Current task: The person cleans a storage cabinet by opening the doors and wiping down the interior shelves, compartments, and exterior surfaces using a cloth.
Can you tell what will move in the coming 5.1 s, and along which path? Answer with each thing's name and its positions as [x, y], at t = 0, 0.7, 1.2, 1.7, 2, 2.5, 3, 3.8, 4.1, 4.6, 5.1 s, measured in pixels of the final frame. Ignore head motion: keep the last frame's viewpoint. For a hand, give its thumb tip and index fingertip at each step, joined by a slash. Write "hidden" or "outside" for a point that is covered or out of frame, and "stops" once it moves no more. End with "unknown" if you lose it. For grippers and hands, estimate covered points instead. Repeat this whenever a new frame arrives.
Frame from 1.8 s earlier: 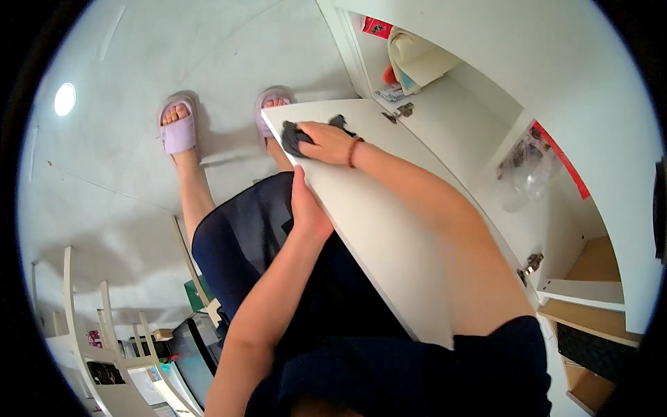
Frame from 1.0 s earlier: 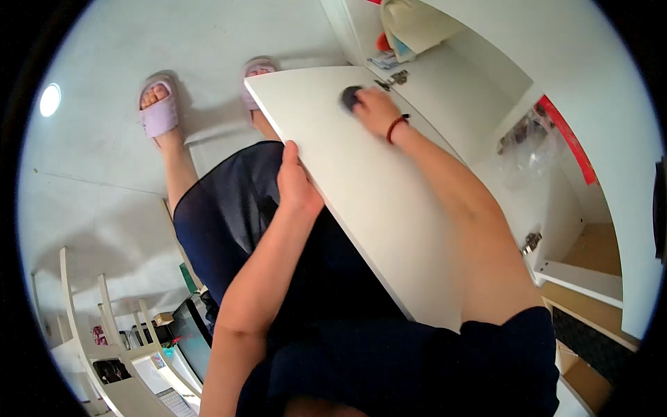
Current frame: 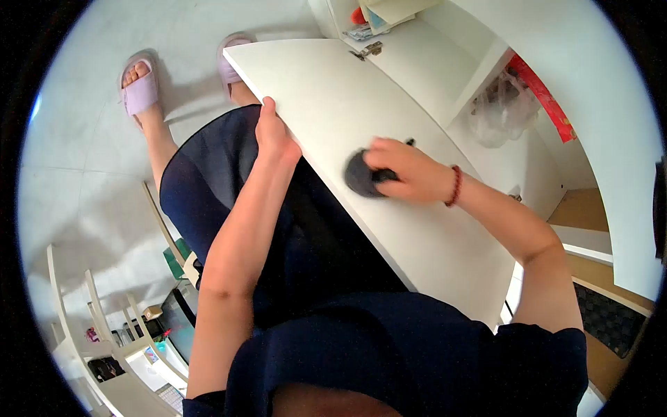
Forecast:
gray and yellow cleaning cloth: [366, 173] [354, 189] [373, 208] [377, 175] [454, 203] [493, 287] [521, 275] [504, 280] [496, 233] [493, 257] [473, 245]
small white cabinet door: [380, 175] [376, 172] [379, 171] [387, 182] [390, 189] [419, 214] [485, 246] [512, 199] [514, 179] [509, 170] [509, 170]
left hand: [268, 98]/[286, 93] [268, 105]/[285, 102] [268, 106]/[284, 102] [274, 103]/[282, 101] [342, 146]/[327, 113] [469, 296]/[471, 259] [506, 352]/[521, 334] [537, 306]/[543, 305] [547, 264]/[558, 260] [510, 274]/[517, 265] [501, 283]/[505, 276]
right hand: [374, 180]/[372, 170] [362, 191]/[362, 183] [372, 207]/[371, 201] [389, 189]/[381, 168] [446, 225]/[446, 209] [491, 300]/[490, 283] [510, 282]/[513, 276] [503, 282]/[501, 279] [494, 233]/[495, 236] [495, 256]/[491, 258] [479, 244]/[475, 242]

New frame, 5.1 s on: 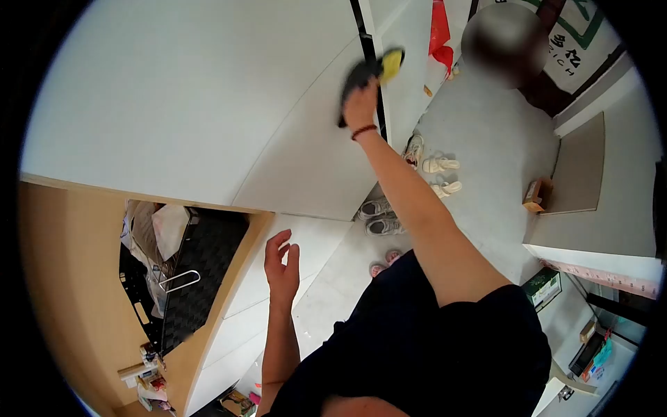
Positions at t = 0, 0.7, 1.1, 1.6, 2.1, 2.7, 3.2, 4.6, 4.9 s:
gray and yellow cleaning cloth: [368, 79] [197, 89] hidden hidden hidden hidden hidden hidden hidden
left hand: [295, 247]/[289, 234] [223, 214]/[206, 194] unknown
right hand: [352, 95]/[362, 81] [191, 94]/[182, 72] unknown

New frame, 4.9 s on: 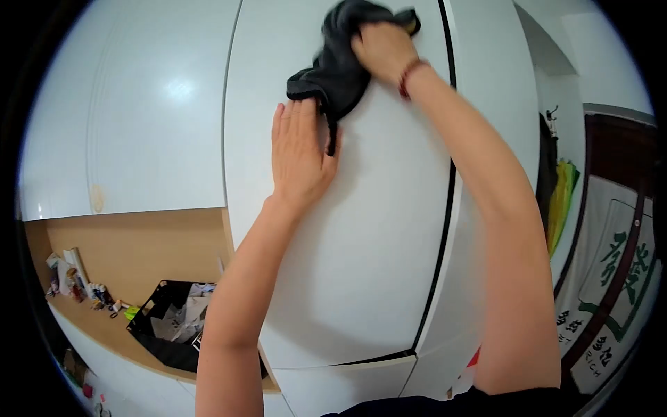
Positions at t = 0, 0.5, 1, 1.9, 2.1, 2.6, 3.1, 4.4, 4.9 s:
gray and yellow cleaning cloth: [344, 60] [359, 85] [362, 109] [371, 38] [359, 73] [361, 66] [419, 106] hidden hidden
left hand: [331, 135]/[314, 93] [308, 135]/[296, 86] [299, 132]/[282, 87] [381, 8]/[370, 5] [373, 48]/[363, 48] [376, 44]/[371, 40] [437, 78]/[424, 66] unknown
right hand: [355, 36]/[363, 40] [364, 38]/[370, 36] [351, 63]/[356, 61] [405, 149]/[408, 116] [406, 151]/[410, 117] [408, 157]/[413, 121] [472, 154]/[473, 135] unknown

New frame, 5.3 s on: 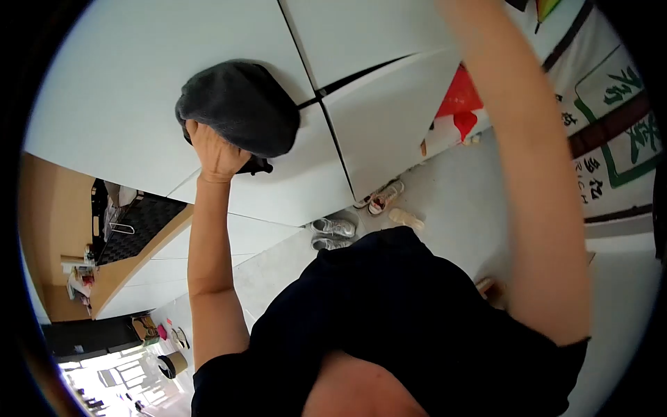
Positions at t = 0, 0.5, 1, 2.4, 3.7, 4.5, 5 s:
gray and yellow cleaning cloth: hidden [241, 126] [240, 122] hidden hidden outside outside

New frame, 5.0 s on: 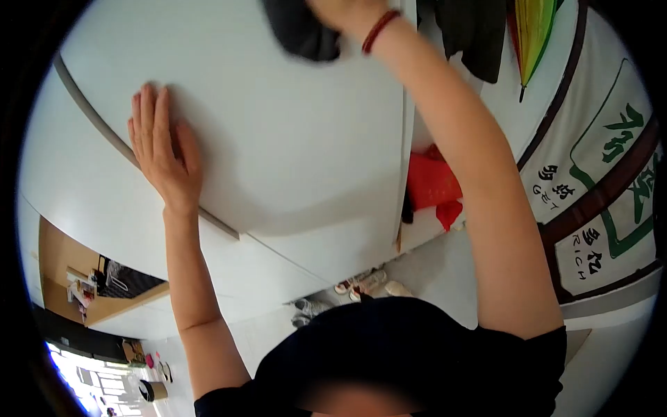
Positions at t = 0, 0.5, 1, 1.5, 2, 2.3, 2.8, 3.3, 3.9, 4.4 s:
gray and yellow cleaning cloth: [304, 26] [402, 86] [409, 105] [389, 187] [364, 165] [313, 217] [249, 275] [189, 215] [256, 256] [168, 283]
left hand: [173, 120]/[166, 85] [251, 178]/[249, 149] [291, 163]/[298, 138] [300, 200]/[302, 182] [300, 246]/[298, 234] [292, 256]/[289, 245] [227, 272]/[232, 264] [181, 230]/[167, 225] [253, 264]/[244, 258] [160, 291]/[155, 289]
right hand: outside [395, 90]/[402, 63] [414, 100]/[428, 72] [386, 195]/[389, 180] [357, 164]/[360, 145] [297, 237]/[289, 235] [247, 263]/[237, 252] [209, 209]/[192, 208] [264, 257]/[256, 255] [186, 289]/[172, 279]

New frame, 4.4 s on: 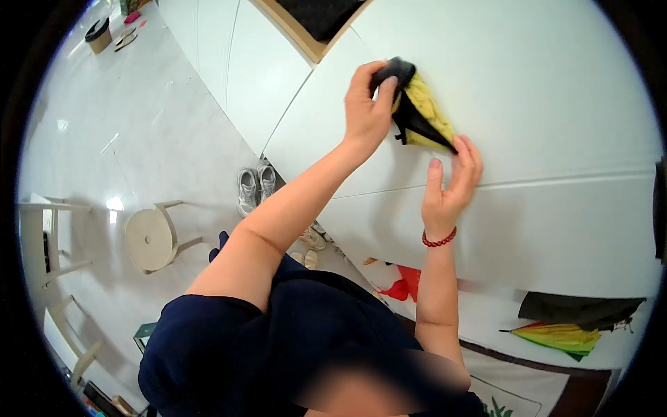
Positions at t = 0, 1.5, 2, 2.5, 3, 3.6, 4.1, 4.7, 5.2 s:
gray and yellow cleaning cloth: [414, 104] [340, 79] [384, 172] [409, 183] [419, 216] [439, 261] [486, 275] [470, 260] [498, 284]
left hand: [394, 82]/[387, 66] [347, 78]/[333, 54] [386, 184]/[387, 164] [425, 184]/[422, 162] [426, 217]/[417, 199] [438, 247]/[436, 238] [490, 263]/[493, 260] [479, 251]/[480, 248] [509, 278]/[509, 272]
right hand: [438, 161]/[453, 141] [424, 173]/[430, 154] [440, 226]/[448, 213] [453, 294]/[458, 285] [443, 318]/[450, 309] [445, 330]/[451, 323] [452, 334]/[458, 328] [444, 318]/[443, 310] [487, 322]/[504, 310]

